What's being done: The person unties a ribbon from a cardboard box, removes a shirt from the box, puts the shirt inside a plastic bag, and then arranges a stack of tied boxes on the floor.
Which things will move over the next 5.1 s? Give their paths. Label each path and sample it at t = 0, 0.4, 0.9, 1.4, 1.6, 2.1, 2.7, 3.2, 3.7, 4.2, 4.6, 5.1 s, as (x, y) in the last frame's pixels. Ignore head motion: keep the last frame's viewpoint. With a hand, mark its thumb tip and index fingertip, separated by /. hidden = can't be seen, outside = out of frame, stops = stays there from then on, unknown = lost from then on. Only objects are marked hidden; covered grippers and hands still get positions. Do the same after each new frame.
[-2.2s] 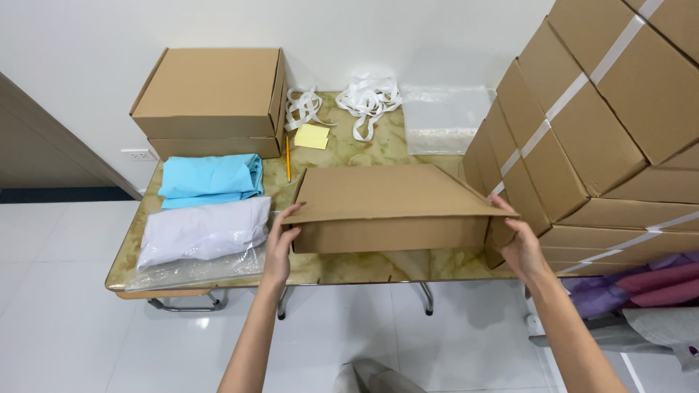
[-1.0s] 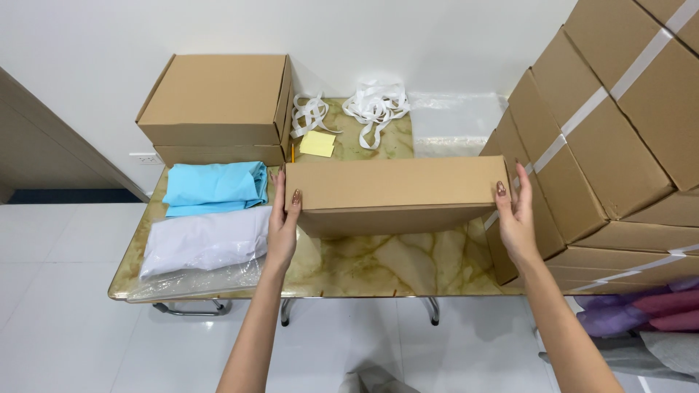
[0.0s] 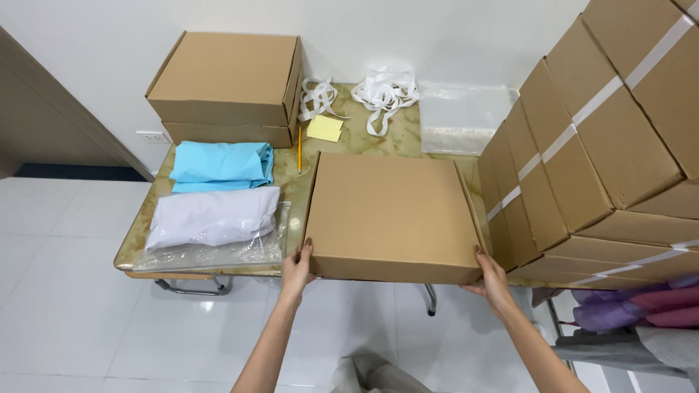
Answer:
plain cardboard box: (391, 216) (359, 157) (246, 84) (219, 45) (216, 45) (212, 50) stops
folded white shirt: (214, 217) (214, 217) (214, 217) (214, 217) (214, 217) (214, 217) (214, 217) (221, 219) (317, 209) (382, 182) (390, 141) (384, 155)
clear plastic zip bag: (213, 234) (213, 234) (213, 234) (213, 234) (213, 234) (213, 234) (219, 236) (215, 230) (310, 218) (378, 184) (390, 130) (388, 168)
left hand: (312, 239)/(302, 245) (281, 207)/(257, 202) (170, 151)/(143, 144) (156, 84)/(133, 81) (161, 86)/(139, 82) (172, 116)/(156, 111) (174, 249)/(172, 248) (191, 273)/(170, 259) (273, 265)/(272, 234) (333, 205)/(333, 182) (332, 142)/(325, 121) (326, 153)/(312, 137)
right hand: (476, 248)/(476, 249) (459, 214)/(455, 205) (363, 132)/(357, 132) (313, 79)/(321, 85) (300, 78)/(311, 82) (298, 85)/(313, 90) (302, 220)/(313, 222) (293, 258)/(299, 258) (400, 239)/(399, 240) (451, 201)/(449, 198) (450, 150)/(464, 133) (467, 178)/(476, 159)

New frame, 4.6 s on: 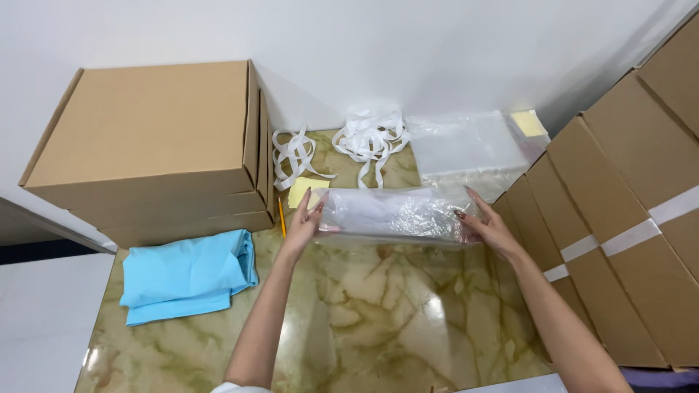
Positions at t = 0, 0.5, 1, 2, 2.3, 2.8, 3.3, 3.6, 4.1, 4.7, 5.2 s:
folded white shirt: (388, 211) (384, 231) (378, 262) (379, 271) (379, 271) (379, 271) (379, 271) (379, 271) (379, 271) (379, 271) (390, 245)
clear plastic zip bag: (393, 216) (400, 265) (386, 319) (382, 338) (381, 334) (376, 325) (380, 340) (379, 343) (386, 357) (416, 366) (443, 317)
left hand: (318, 216)/(305, 190) (316, 243)/(293, 216) (310, 340)/(298, 313) outside/(320, 383) outside/(299, 370) (281, 390)/(277, 361) outside/(284, 370) outside/(350, 392) outside/(377, 391) outside/(414, 387) (335, 278)/(338, 270)
right hand: (458, 213)/(469, 186) (481, 239)/(484, 212) (472, 316)/(470, 304) outside (312, 392)/outside (438, 384)/outside outside (432, 378)/(437, 378) outside (389, 291)/(385, 289) (403, 227)/(402, 248)

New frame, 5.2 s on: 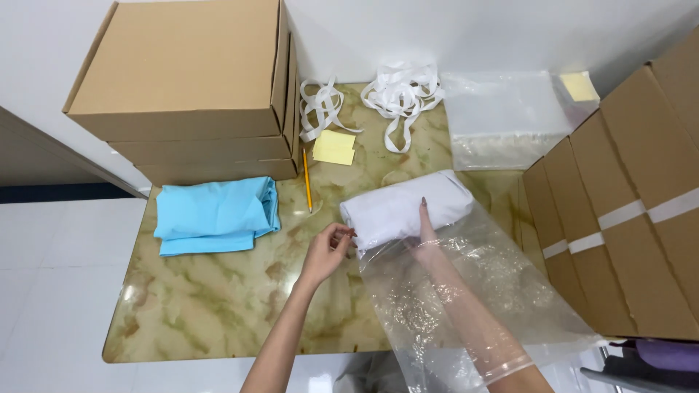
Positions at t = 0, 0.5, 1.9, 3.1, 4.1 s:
folded white shirt: (406, 210) (398, 194) (472, 247) (500, 346) (402, 190)
clear plastic zip bag: (453, 284) (454, 251) (405, 239) (365, 216) (378, 226)
left hand: (348, 238)/(352, 231) (338, 216)/(339, 212) (306, 185)/(307, 194) (321, 135)/(318, 143) (295, 203)/(341, 198)
right hand: (422, 193)/(419, 217) (410, 179)/(411, 191) (484, 229)/(483, 234) (535, 337)/(534, 339) (443, 189)/(445, 187)

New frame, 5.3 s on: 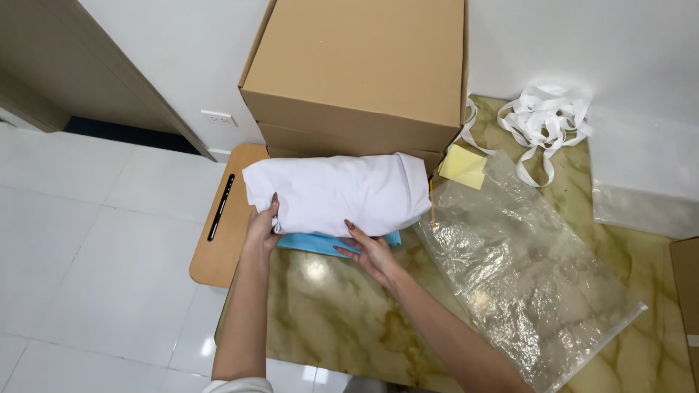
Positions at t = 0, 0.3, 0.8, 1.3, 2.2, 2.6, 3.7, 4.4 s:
folded white shirt: (339, 194) (335, 202) (327, 200) (328, 203) (309, 192) stops
clear plastic zip bag: (519, 267) (519, 267) (519, 267) (519, 267) (504, 265) (504, 267) (488, 281) (486, 282)
left hand: (278, 195)/(274, 195) (279, 197)/(273, 200) (349, 199)/(345, 176) (326, 197)/(306, 175) (497, 350)/(485, 363) (489, 370)/(478, 361) (580, 333)/(575, 340) (589, 333)/(586, 346)
right hand: (349, 227)/(348, 220) (404, 221)/(400, 231) (354, 201)/(343, 188) (371, 205)/(377, 183) (589, 312)/(584, 303) (602, 301)/(598, 297) (590, 325)/(587, 333) (595, 340)/(590, 351)

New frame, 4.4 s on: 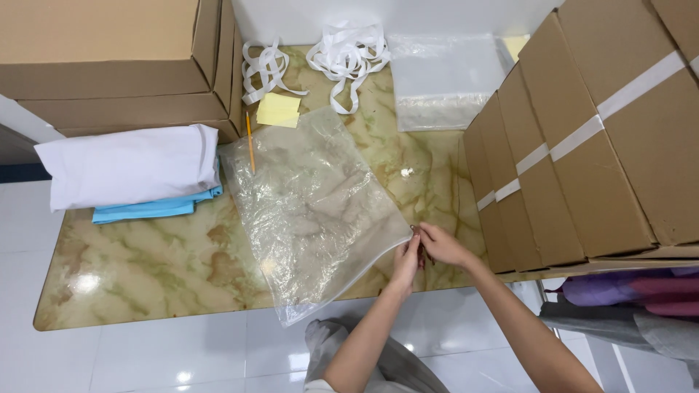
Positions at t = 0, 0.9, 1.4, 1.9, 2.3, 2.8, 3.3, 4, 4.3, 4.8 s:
clear plastic zip bag: (313, 210) (338, 182) (354, 195) (370, 190) (366, 199) (351, 196) (368, 209) (362, 155) (373, 70) (455, 74)
left hand: (420, 231)/(423, 244) (310, 269)/(315, 275) (374, 283)/(385, 287) (283, 244)/(272, 238) (245, 197)/(251, 210) (253, 196)/(253, 212) (245, 204)/(245, 212) (296, 145)/(301, 132) (314, 73)/(318, 58) (380, 75)/(384, 60)
right hand: (418, 235)/(418, 246) (443, 210)/(440, 217) (390, 237)/(393, 230) (440, 227)/(461, 210) (440, 243)/(440, 244) (447, 246)/(447, 246) (458, 241)/(463, 243) (446, 180)/(449, 172) (452, 75)/(451, 67) (482, 69)/(525, 47)

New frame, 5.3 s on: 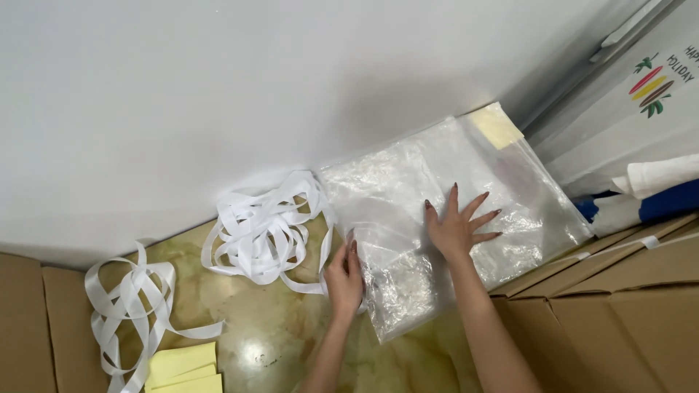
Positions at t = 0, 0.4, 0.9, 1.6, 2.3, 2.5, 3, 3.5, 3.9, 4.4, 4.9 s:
clear plastic zip bag: (448, 224) (450, 217) (454, 214) (431, 270) stops
left hand: (353, 248)/(351, 232) (362, 259)/(342, 236) (346, 322)/(347, 300) outside outside outside unknown
right hand: (427, 209)/(455, 186) (440, 203)/(465, 181) (373, 278)/(380, 245) outside/(405, 391) outside outside unknown

